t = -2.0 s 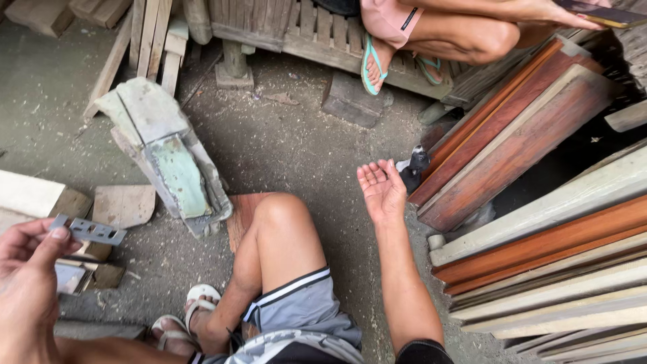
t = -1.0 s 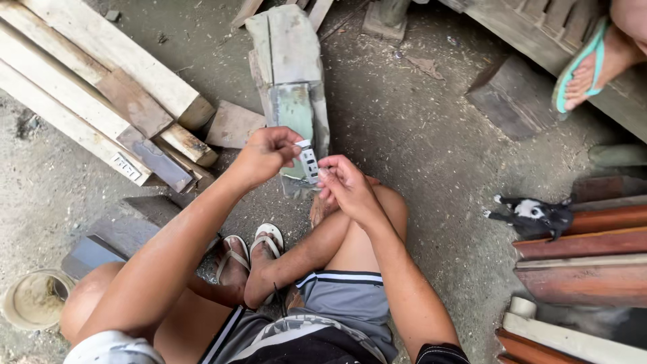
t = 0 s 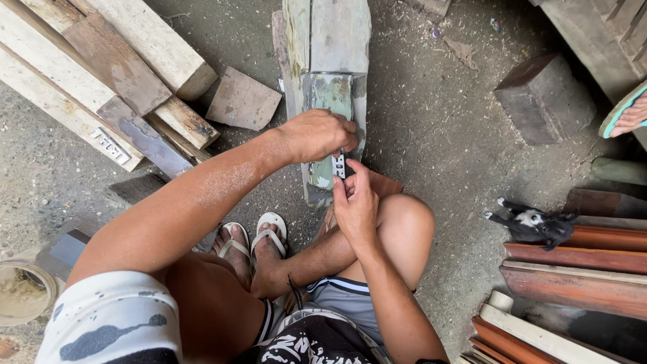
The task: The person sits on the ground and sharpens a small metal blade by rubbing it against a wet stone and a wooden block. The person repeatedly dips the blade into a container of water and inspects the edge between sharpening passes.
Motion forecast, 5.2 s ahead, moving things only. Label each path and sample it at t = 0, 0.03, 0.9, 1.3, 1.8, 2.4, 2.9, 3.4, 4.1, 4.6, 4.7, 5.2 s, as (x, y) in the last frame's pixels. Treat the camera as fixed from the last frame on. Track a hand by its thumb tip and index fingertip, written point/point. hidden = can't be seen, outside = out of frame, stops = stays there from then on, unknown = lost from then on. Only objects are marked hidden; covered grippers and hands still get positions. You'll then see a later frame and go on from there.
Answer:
slotted metal planer blade: (340, 164) (340, 164) (339, 136) (339, 137) (340, 183) (344, 117) (340, 166) (342, 180) (344, 172) (343, 158) (345, 118) (344, 152)
left hand: (335, 156)/(341, 150) (334, 156)/(341, 150) (336, 131)/(341, 129) (342, 134)/(342, 131) (342, 151)/(343, 152) (344, 125)/(340, 124) (339, 148)/(337, 147) (343, 152)/(343, 151) (341, 139)/(341, 139) (342, 142)/(346, 141) (341, 135)/(341, 133) (343, 150)/(345, 150)
right hand: (337, 180)/(349, 162) (336, 180)/(349, 162) (340, 164)/(343, 137) (340, 165)/(346, 139) (341, 172)/(346, 151) (342, 159)/(343, 138) (338, 175)/(345, 152) (339, 176)/(347, 152) (340, 169)/(347, 143) (342, 168)/(348, 142) (343, 162)/(346, 136) (343, 176)/(347, 153)

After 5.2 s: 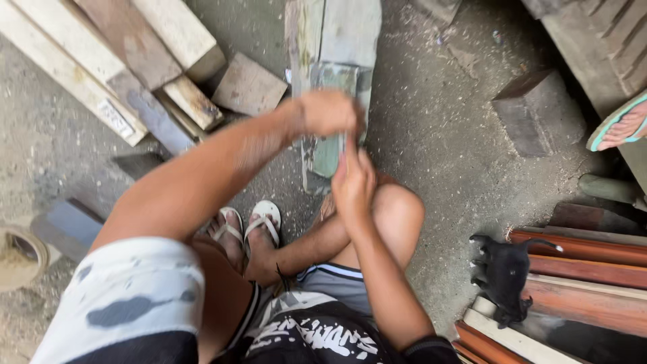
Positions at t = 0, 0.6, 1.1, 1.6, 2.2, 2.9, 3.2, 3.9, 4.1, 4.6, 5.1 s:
slotted metal planer blade: (346, 142) (347, 131) (346, 117) (340, 153) (345, 132) (347, 118) (345, 153) (342, 163) (347, 98) (295, 128) outside
left hand: (344, 140)/(346, 140) (345, 125)/(343, 124) (344, 126)/(345, 124) (341, 137)/(340, 135) (344, 146)/(345, 145) (344, 136)/(342, 133) (348, 137)/(351, 139) (345, 129)/(341, 128) (347, 92)/(342, 90) (248, 133)/(268, 107) outside
right hand: (343, 164)/(348, 142) (344, 145)/(350, 119) (342, 151)/(346, 127) (340, 158)/(344, 136) (339, 170)/(347, 147) (346, 152)/(351, 145) (344, 160)/(353, 134) (343, 159)/(349, 134) (347, 126)/(347, 102) (310, 142)/(278, 126) (85, 211)/(52, 231)

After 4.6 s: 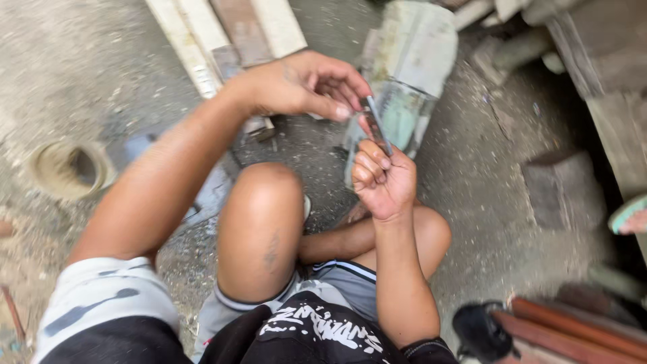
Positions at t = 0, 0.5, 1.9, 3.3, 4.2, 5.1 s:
slotted metal planer blade: (375, 125) (43, 124) (31, 140) (84, 229) (84, 234) (83, 235)
left hand: (347, 114)/(367, 99) (32, 113)/(39, 112) (21, 142)/(16, 135) (81, 217)/(73, 222) (83, 224)/(65, 227) (89, 224)/(62, 232)
right hand: (383, 141)/(361, 120) (197, 138)/(162, 147) (159, 154)/(151, 156) (110, 234)/(108, 228) (112, 237)/(105, 230) (115, 241)/(119, 238)

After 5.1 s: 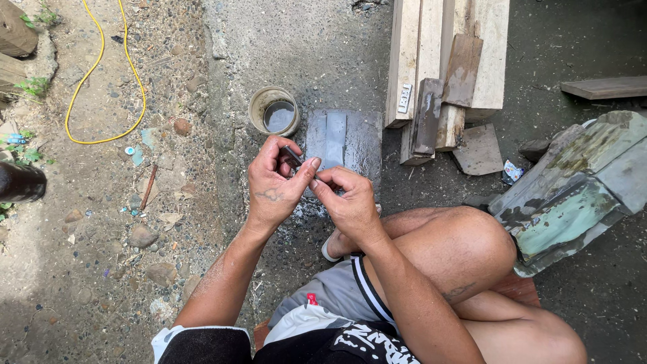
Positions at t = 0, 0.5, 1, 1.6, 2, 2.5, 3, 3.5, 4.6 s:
slotted metal planer blade: (302, 166) (302, 164) (306, 162) (306, 163) (330, 152) (406, 161) (448, 146) (421, 49) (414, 58)
left hand: (317, 161)/(298, 156) (319, 162)/(299, 155) (325, 166)/(304, 149) (322, 167)/(304, 149) (326, 167)/(322, 145) (386, 165)/(389, 149) (420, 147)/(424, 135) (411, 55)/(414, 51) (408, 105)/(391, 98)
right hand: (312, 183)/(314, 183) (314, 184)/(313, 183) (317, 182)/(320, 182) (314, 185)/(317, 186) (346, 165)/(346, 158) (424, 174)/(429, 159) (466, 163)/(473, 146) (479, 249)/(474, 245) (476, 127)/(481, 125)

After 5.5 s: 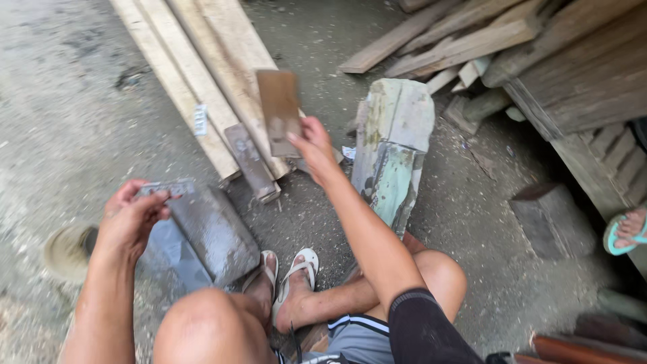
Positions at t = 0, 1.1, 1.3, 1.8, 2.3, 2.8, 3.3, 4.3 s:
slotted metal planer blade: (167, 189) (165, 350) (118, 361) (80, 352) (161, 345) (184, 347) (183, 349) (181, 341)
flat brown wooden holder block: (280, 111) (285, 314) (276, 335) outside (224, 338) (223, 351) (219, 357) (217, 357)
left hand: (164, 193)/(153, 187) outside/(129, 360) outside outside/(72, 330) outside/(149, 334) outside/(181, 328) outside/(175, 330) outside/(137, 332)
right hand: (286, 136)/(291, 120) (300, 322)/(290, 291) (291, 340)/(274, 310) outside/(225, 351) (253, 329)/(235, 303) (252, 340)/(231, 315) (249, 346)/(229, 320) (245, 350)/(233, 320)

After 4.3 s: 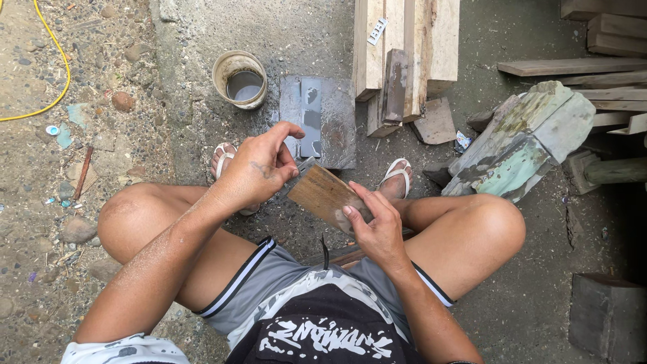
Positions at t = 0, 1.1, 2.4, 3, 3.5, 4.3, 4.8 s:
slotted metal planer blade: (299, 176) (319, 167) (267, 156) (291, 177) (386, 122) (402, 108) (403, 114)
flat brown wooden holder block: (330, 198) (345, 191) (285, 189) (308, 208) (368, 172) (385, 161) (386, 165)
thin blue-grey whetstone: (310, 117) (310, 117) (310, 117) (310, 117) (310, 117) (288, 122) (304, 123)
left hand: (293, 169)/(301, 136) (232, 122)/(241, 114) (281, 181)/(257, 153) (291, 181)/(280, 166) (335, 134)/(314, 122) (291, 120)/(289, 119) (302, 123)/(291, 121)
right hand: (347, 209)/(352, 182) (361, 200)/(364, 178) (290, 212)/(296, 202) (309, 219)/(313, 207) (373, 167)/(407, 136) (394, 154)/(425, 126) (396, 157)/(425, 131)

